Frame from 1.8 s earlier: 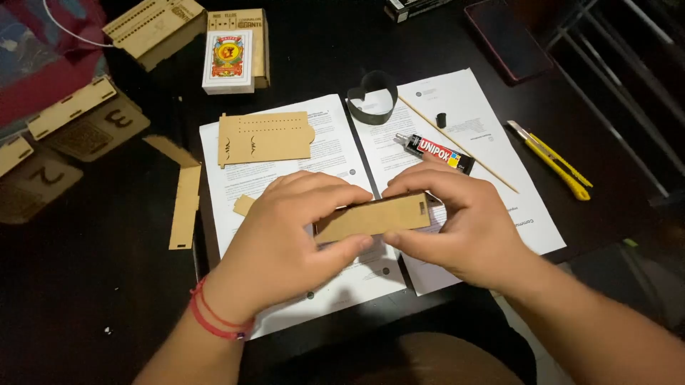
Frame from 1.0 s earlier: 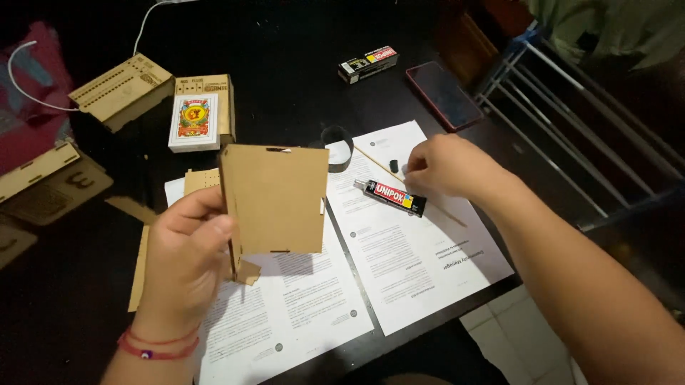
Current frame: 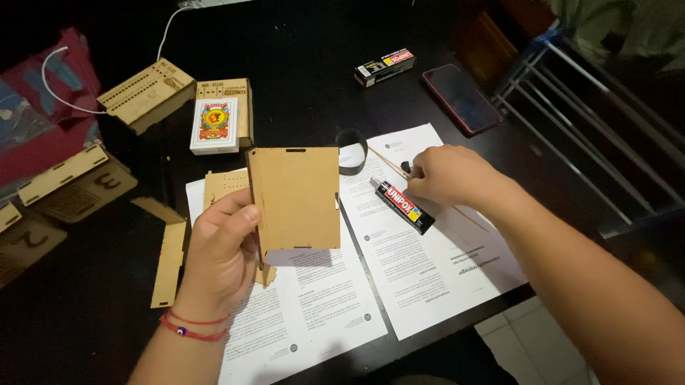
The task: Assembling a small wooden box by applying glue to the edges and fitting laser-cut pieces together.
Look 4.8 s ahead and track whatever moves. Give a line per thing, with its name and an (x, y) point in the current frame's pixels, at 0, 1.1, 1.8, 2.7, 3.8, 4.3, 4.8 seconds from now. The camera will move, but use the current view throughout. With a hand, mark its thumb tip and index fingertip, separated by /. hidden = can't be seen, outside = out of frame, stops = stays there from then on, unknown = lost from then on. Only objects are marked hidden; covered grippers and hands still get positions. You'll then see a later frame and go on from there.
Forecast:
partly assembled wooden box (panel with side wall): (295, 200) (299, 188) (298, 185) (299, 189) (303, 191) (309, 200) (305, 194)
thin wooden skewer: (428, 188) (431, 310) (353, 287) (362, 263) (394, 216) (385, 98) (388, 196)
Unipox glue tube: (404, 206) (381, 213) stops
left hand: (258, 206)/(272, 192) (258, 200)/(265, 200) (255, 203)/(261, 207) (259, 208)/(268, 202) (262, 208)/(267, 206) (268, 212)/(275, 210) (264, 209)/(271, 205)
right hand: (413, 184)/(418, 184) (411, 298)/(404, 271) (347, 275)/(316, 252) (338, 245)/(314, 228) (350, 191)/(328, 188) (344, 90)/(322, 124) (348, 181)/(328, 188)

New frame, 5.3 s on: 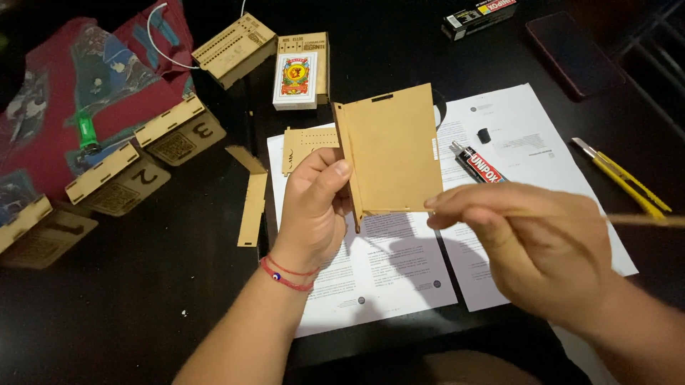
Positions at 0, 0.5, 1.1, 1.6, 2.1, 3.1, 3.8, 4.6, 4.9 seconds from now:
partly assembled wooden box (panel with side wall): (389, 153) (393, 156) (403, 149) (409, 140) (400, 129) (407, 132) (435, 167) (421, 164) (400, 152)
thin wooden skewer: (535, 217) (502, 70) (483, 77) (495, 69) (534, 128) (544, 187) (503, 15) (673, 35) (569, 170)
left hand: (346, 163)/(351, 163) (352, 165)/(356, 166) (366, 176)/(374, 149) (375, 190)/(378, 139) (371, 184)/(372, 133) (378, 187)/(379, 135) (396, 209)/(405, 156) (387, 205)/(392, 151) (375, 201)/(373, 143)
right hand: (475, 207)/(440, 204) (479, 51)/(452, 88) (488, 41)/(464, 76) (505, 33)/(474, 66) (508, 109)/(461, 131) (505, 195)/(465, 195) outside/(476, 32) outside (576, 183)/(552, 150)

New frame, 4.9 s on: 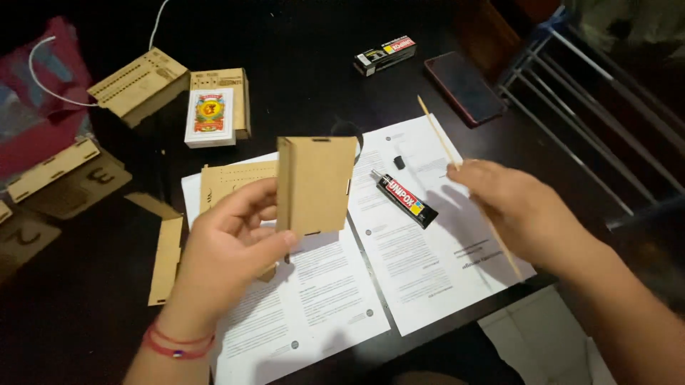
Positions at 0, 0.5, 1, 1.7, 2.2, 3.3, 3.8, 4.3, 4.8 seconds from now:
partly assembled wooden box (panel with side wall): (315, 186) (316, 214) (311, 204) (328, 198) (316, 202) (314, 209) stops
thin wooden skewer: (469, 188) (414, 174) stops
left hand: (293, 238)/(288, 178) (294, 252)/(275, 167) (285, 240)/(256, 162) (298, 232)/(279, 198) (283, 206)/(279, 189) (278, 202)/(280, 189) (280, 203)/(282, 197) (284, 209)/(281, 181) (282, 208)/(280, 179)
right hand: (476, 200)/(453, 172) (426, 208)/(410, 136) (362, 208)/(351, 165) (377, 196)/(371, 165) (355, 177)/(349, 163) (351, 171)/(352, 169) (353, 172)/(355, 169) (355, 180)/(359, 174) (356, 178)/(361, 174)

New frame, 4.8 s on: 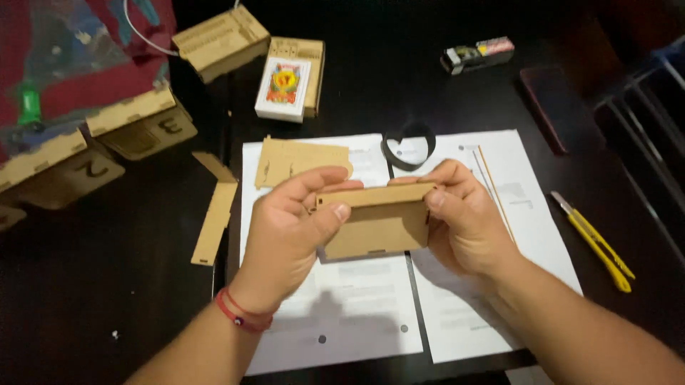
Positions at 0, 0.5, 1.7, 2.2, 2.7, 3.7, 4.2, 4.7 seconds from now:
left hand: (346, 207)/(348, 175) (337, 194)/(339, 172) stops
right hand: (429, 193)/(433, 188) (411, 181)/(422, 187) (412, 180)/(424, 188) (412, 182)/(423, 190) (413, 183)/(422, 189) stops

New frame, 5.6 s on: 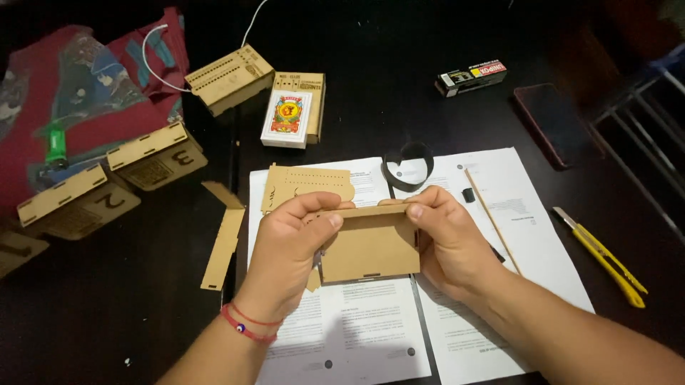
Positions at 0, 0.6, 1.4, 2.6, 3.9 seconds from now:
partly assembled wooden box (panel with side wall): (369, 243) (369, 244) (370, 243) (378, 232) (390, 248)
left hand: (341, 217)/(338, 198) (340, 218)/(337, 198) (339, 218)/(336, 200) (358, 252)/(338, 202) (381, 276)/(371, 232)
right hand: (408, 202)/(414, 204) (410, 206)/(416, 207) (412, 206)/(418, 206) (423, 245)/(428, 208) (401, 270)/(392, 227)

